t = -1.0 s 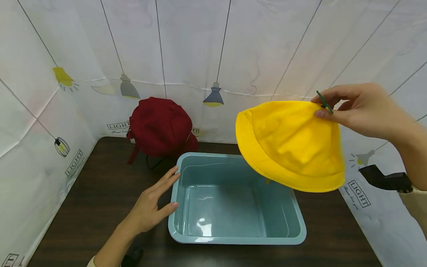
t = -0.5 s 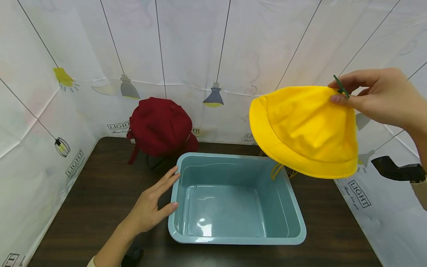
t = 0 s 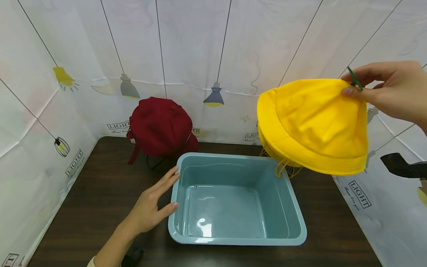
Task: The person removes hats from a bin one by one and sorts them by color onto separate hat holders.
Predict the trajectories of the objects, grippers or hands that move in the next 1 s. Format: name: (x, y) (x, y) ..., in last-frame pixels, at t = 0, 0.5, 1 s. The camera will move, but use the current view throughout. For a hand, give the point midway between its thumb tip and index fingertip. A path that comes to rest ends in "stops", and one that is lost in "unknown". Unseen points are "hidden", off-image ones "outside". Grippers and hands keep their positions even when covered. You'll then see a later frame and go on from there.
yellow bucket hat with green tab: (316, 124) (327, 114) (344, 99)
right hand: (348, 86) (363, 71) (382, 52)

